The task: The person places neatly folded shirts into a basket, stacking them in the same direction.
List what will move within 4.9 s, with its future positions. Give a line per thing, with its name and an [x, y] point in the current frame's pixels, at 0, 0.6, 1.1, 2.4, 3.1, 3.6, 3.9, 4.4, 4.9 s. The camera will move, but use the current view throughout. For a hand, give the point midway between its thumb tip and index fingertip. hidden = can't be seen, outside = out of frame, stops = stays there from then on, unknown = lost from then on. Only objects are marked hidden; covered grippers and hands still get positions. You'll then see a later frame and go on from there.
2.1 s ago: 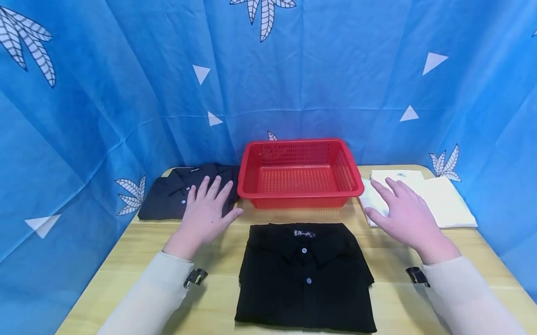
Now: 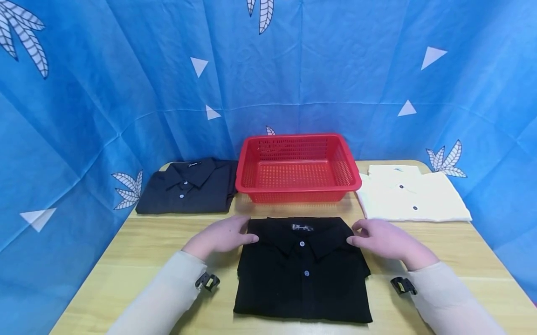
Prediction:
folded black shirt: [304, 270] [304, 270] [304, 270] [304, 270] [304, 269] [308, 258] [308, 245] [306, 223] [303, 205]
left hand: [254, 227] [255, 232] [256, 240] [259, 240] [257, 233] [256, 222] [255, 209] [253, 193] [252, 178]
right hand: [346, 238] [343, 242] [340, 246] [337, 240] [337, 238] [343, 227] [346, 215] [341, 192] [335, 175]

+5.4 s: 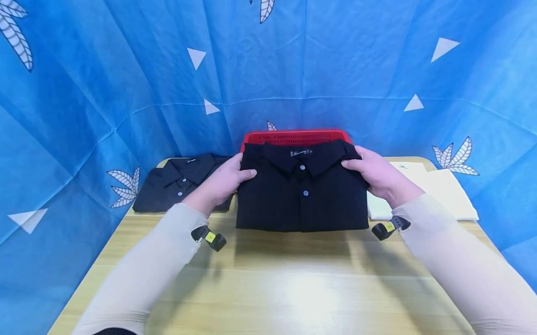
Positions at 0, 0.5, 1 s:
folded black shirt: [304, 188] [298, 173] [300, 159]
left hand: [254, 162] [248, 143] [251, 134]
right hand: [336, 159] [330, 147] [328, 131]

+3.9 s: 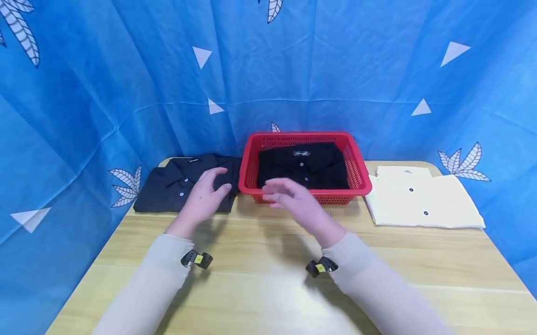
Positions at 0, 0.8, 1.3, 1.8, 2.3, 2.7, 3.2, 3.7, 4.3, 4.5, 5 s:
folded dark gray shirt: [179, 186] [179, 186] [185, 186] [187, 187] [185, 194] [183, 205] [181, 205] [179, 203] [179, 209] [177, 215] [175, 219]
left hand: [224, 176] [164, 175] [146, 177] unknown
right hand: [264, 189] [227, 205] [223, 194] [226, 192] [229, 197] [225, 203] [221, 205] [225, 205] [226, 197] [224, 198] [218, 200]

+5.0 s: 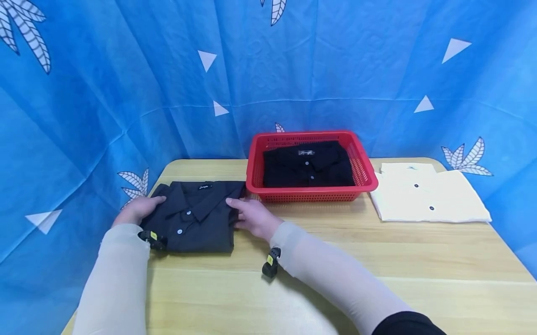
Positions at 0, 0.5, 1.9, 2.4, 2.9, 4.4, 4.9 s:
folded dark gray shirt: [189, 219] [188, 218] [227, 184] [255, 178] [280, 173] [309, 164] [311, 168]
left hand: [149, 199] [146, 201] [183, 164] [208, 157] [234, 153] [267, 147] [270, 157]
right hand: [227, 201] [222, 198] [268, 159] [295, 154] [319, 153] [344, 140] [347, 144]

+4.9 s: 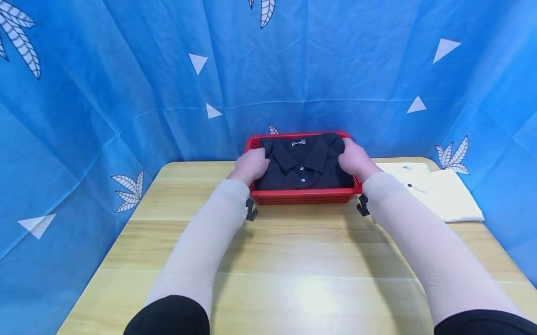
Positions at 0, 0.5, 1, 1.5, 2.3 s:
left hand: [264, 158] [264, 161] [267, 162] [303, 174] [386, 215]
right hand: [340, 145] [338, 147] [346, 151] [382, 161] [437, 179]

